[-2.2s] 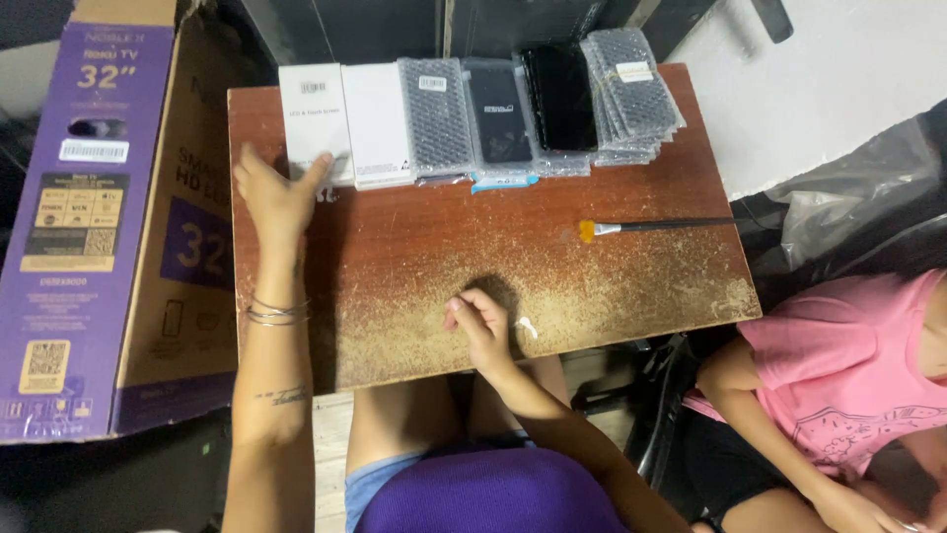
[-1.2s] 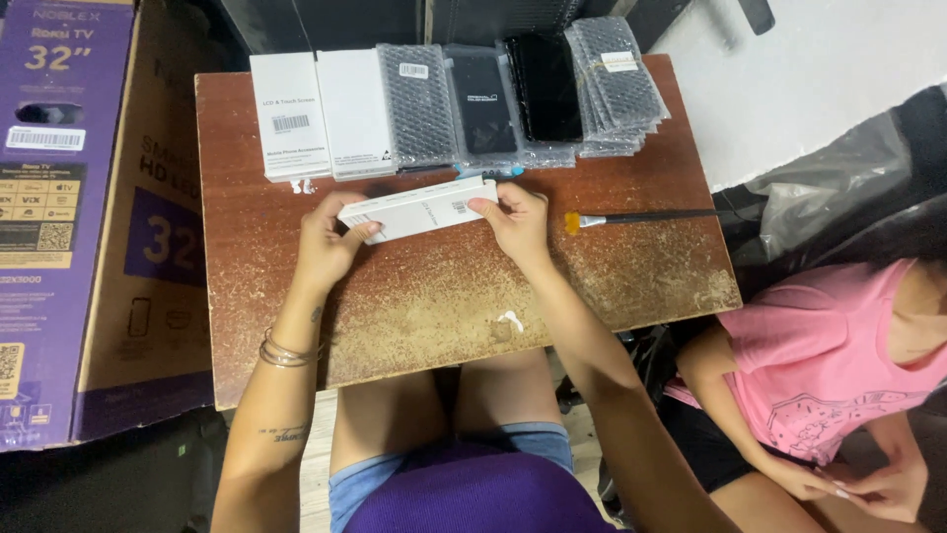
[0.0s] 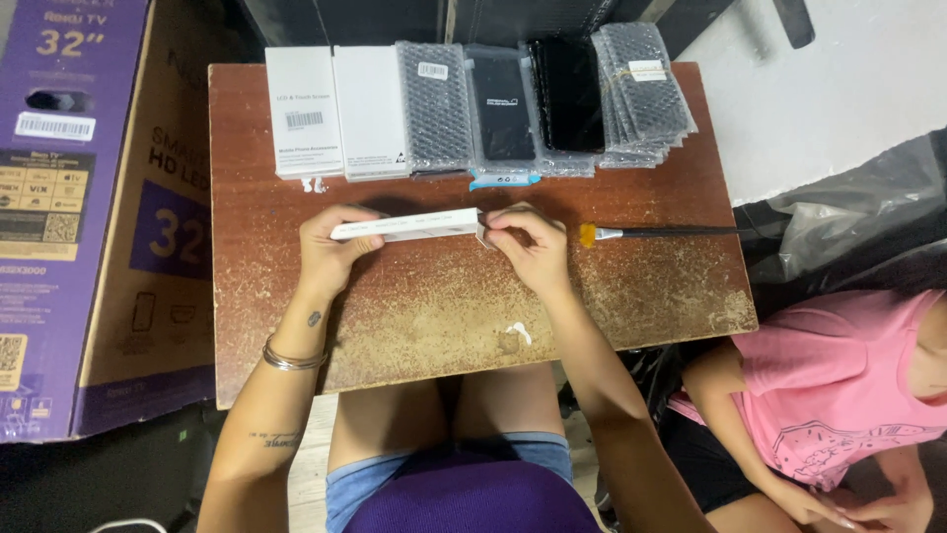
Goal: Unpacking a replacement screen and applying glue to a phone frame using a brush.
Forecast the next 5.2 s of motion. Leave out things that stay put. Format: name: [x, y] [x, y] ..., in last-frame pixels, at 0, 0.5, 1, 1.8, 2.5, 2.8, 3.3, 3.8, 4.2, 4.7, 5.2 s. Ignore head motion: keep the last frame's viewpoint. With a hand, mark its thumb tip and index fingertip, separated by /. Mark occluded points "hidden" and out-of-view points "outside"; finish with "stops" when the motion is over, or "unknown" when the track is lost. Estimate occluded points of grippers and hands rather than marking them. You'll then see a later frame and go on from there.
white LCD screen box: [407, 227] [406, 232] [406, 235] [411, 243] [407, 245] [414, 236] [426, 231] [347, 223] [305, 237] [251, 227] [251, 227]
bubble wrap sleeve: hidden hidden hidden hidden hidden hidden hidden [481, 231] [500, 193] [418, 250] [411, 239]
left hand: [392, 238]/[376, 216] [387, 233]/[356, 194] [363, 214]/[329, 182] [367, 215]/[347, 189] [368, 218]/[355, 197] [378, 219]/[358, 199] [372, 239]/[357, 185] [290, 197]/[275, 176] [246, 198]/[225, 181] [362, 208]/[377, 189] [389, 226]/[375, 189]
right hand: [485, 232]/[491, 224] [483, 233]/[479, 220] [477, 238]/[476, 232] [471, 247]/[474, 257] [469, 281]/[466, 271] [466, 252]/[467, 245] [478, 228]/[483, 225] [485, 236]/[492, 220] [542, 206]/[566, 226] [484, 228]/[461, 230] [472, 230]/[481, 208]

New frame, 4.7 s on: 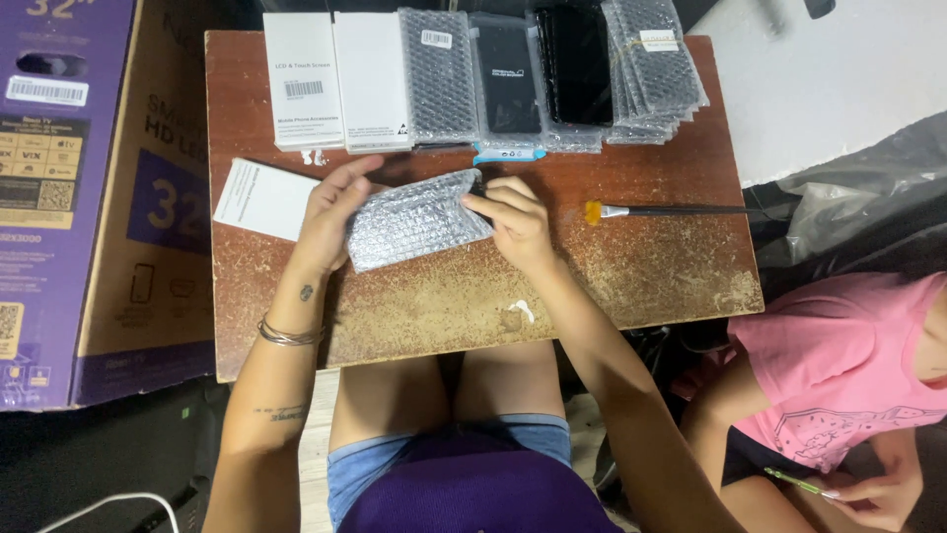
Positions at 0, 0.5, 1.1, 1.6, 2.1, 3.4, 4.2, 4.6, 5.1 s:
bubble wrap sleeve: [419, 219] [411, 208] [427, 195] [375, 184] [412, 242] [457, 241] stops
black phone screen with frame: [426, 218] [421, 206] [436, 194] [530, 155] [510, 171] [427, 180] [438, 197] [444, 201] [446, 206]
black brush with yellow bristles: [667, 210] [667, 210] [667, 210] [667, 210] [667, 210] [611, 206] [544, 228] [527, 250] [530, 248]
left hand: [362, 174]/[378, 157] [390, 195]/[375, 157] [385, 198]/[374, 166] [336, 176]/[317, 158] [393, 208]/[388, 174] [398, 184]/[413, 159] [412, 187]/[431, 171] [414, 191]/[432, 177] [417, 195]/[435, 182]
right hand: [487, 199]/[464, 200] [474, 203]/[483, 180] [480, 187]/[485, 172] [584, 147]/[583, 144] [572, 159]/[572, 149] [615, 179]/[638, 140] [513, 211]/[514, 198] [497, 238]/[484, 228] [494, 235]/[480, 224]

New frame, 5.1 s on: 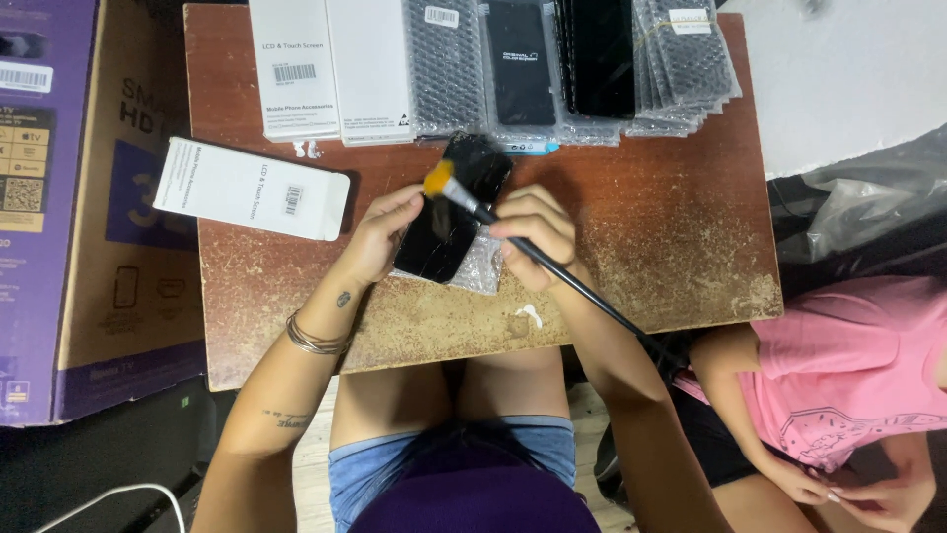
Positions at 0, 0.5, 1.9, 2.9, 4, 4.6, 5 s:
black phone screen with frame: [451, 209] [453, 212] [448, 198] [442, 198] [427, 181] stops
black brush with yellow bristles: [545, 262] [555, 252] [555, 265] [582, 251] [558, 249] [573, 238] [551, 247]
left hand: [420, 197]/[440, 182] [425, 197]/[445, 184] [411, 187]/[431, 175] [407, 182]/[430, 173] [380, 160]/[410, 165] [388, 171]/[416, 174] [374, 160]/[420, 151]
right hand: [504, 244]/[489, 232] [540, 230]/[514, 219] [533, 238]/[510, 244] [574, 221]/[542, 223] [514, 229]/[503, 235] [524, 208]/[515, 208] [479, 246]/[480, 243]

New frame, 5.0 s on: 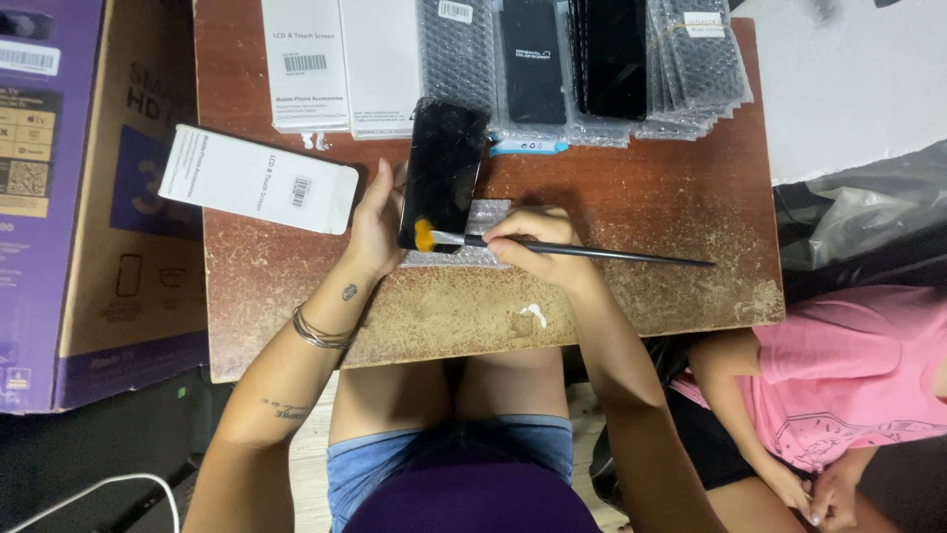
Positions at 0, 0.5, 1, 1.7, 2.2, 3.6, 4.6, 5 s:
black phone screen with frame: [442, 175] [441, 169] [441, 176] [442, 178] [444, 182] [445, 187] [421, 155] [406, 139]
black brush with yellow bristles: [559, 249] [545, 256] [567, 230] [564, 241] [556, 239] [576, 228] [573, 239] [600, 230]
left hand: [384, 156]/[430, 148] [372, 157]/[429, 148] [386, 159]/[422, 160] [394, 158]/[425, 150] [396, 170]/[423, 150] [403, 173]/[432, 157] [375, 160]/[394, 123] [382, 162]/[375, 124]
right hand: [488, 245]/[489, 242] [473, 245]/[473, 242] [522, 209]/[517, 202] [509, 220]/[504, 231] [506, 214]/[501, 211] [557, 195]/[546, 185] [524, 212]/[517, 207] [568, 206]/[551, 199]

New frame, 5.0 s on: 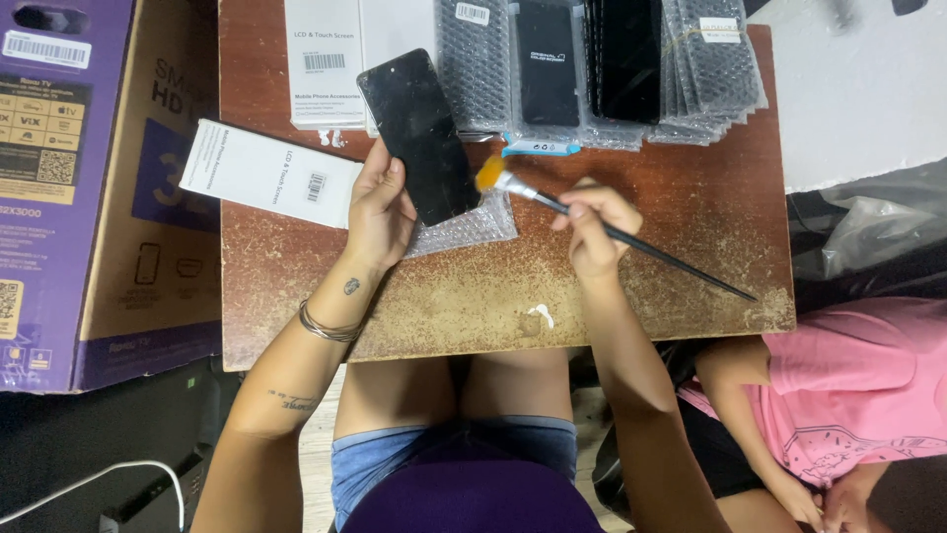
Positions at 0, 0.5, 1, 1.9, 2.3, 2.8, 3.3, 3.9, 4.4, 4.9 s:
black phone screen with frame: [420, 138] [412, 156] [440, 176] [472, 207] [485, 213] [485, 217] [479, 211] [465, 194] [459, 192] [456, 192]
black brush with yellow bristles: [610, 231] [517, 262] [534, 253] [519, 236] [521, 240] [510, 252] [579, 265] [542, 268] [548, 266] [541, 271]
left hand: [396, 159]/[390, 122] [372, 166]/[433, 150] [402, 173]/[463, 158] [472, 233]/[480, 188] [487, 231]/[498, 200] [469, 221]/[443, 152] [466, 222]/[470, 229] [457, 206]/[461, 216] [436, 205]/[415, 192] [426, 200]/[413, 163]
right hand: [578, 207]/[562, 200] [485, 264]/[468, 244] [500, 239]/[507, 225] [486, 222]/[497, 213] [493, 216]/[506, 225] [490, 228]/[493, 242] [571, 259]/[546, 247] [506, 242]/[490, 228] [525, 246]/[507, 238] [512, 251]/[493, 250]

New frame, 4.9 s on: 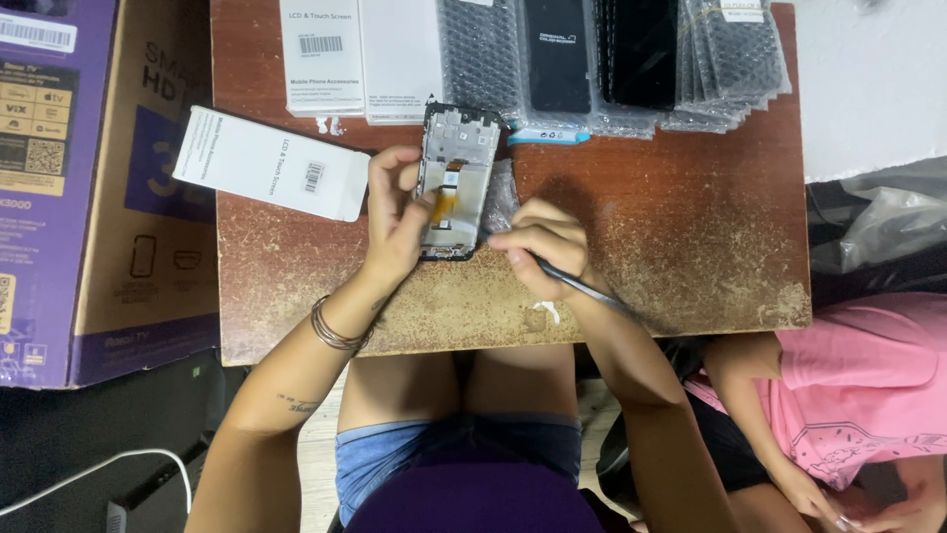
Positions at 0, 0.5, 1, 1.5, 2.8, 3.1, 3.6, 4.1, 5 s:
black phone screen with frame: [456, 182] [441, 170] [438, 164] [438, 170] [459, 186] [406, 154] [373, 137] [425, 179] [453, 211]
black brush with yellow bristles: [545, 265] [549, 271] [571, 243] [618, 237] [589, 250] [569, 268] [558, 279] [566, 265] [600, 229]
left hand: [424, 191]/[410, 152] [390, 178]/[398, 136] [406, 177]/[401, 147] [405, 172]/[401, 143] [443, 183]/[429, 144] [367, 153]/[356, 120] [344, 151]/[316, 122] [406, 149]/[411, 129] [449, 192]/[442, 155]
right hand: [514, 244]/[494, 243] [487, 252]/[473, 253] [499, 228]/[486, 237] [549, 197]/[536, 210] [558, 200]/[554, 199] [518, 234]/[518, 237] [515, 233]/[513, 237] [524, 248]/[517, 244] [563, 188]/[564, 180]

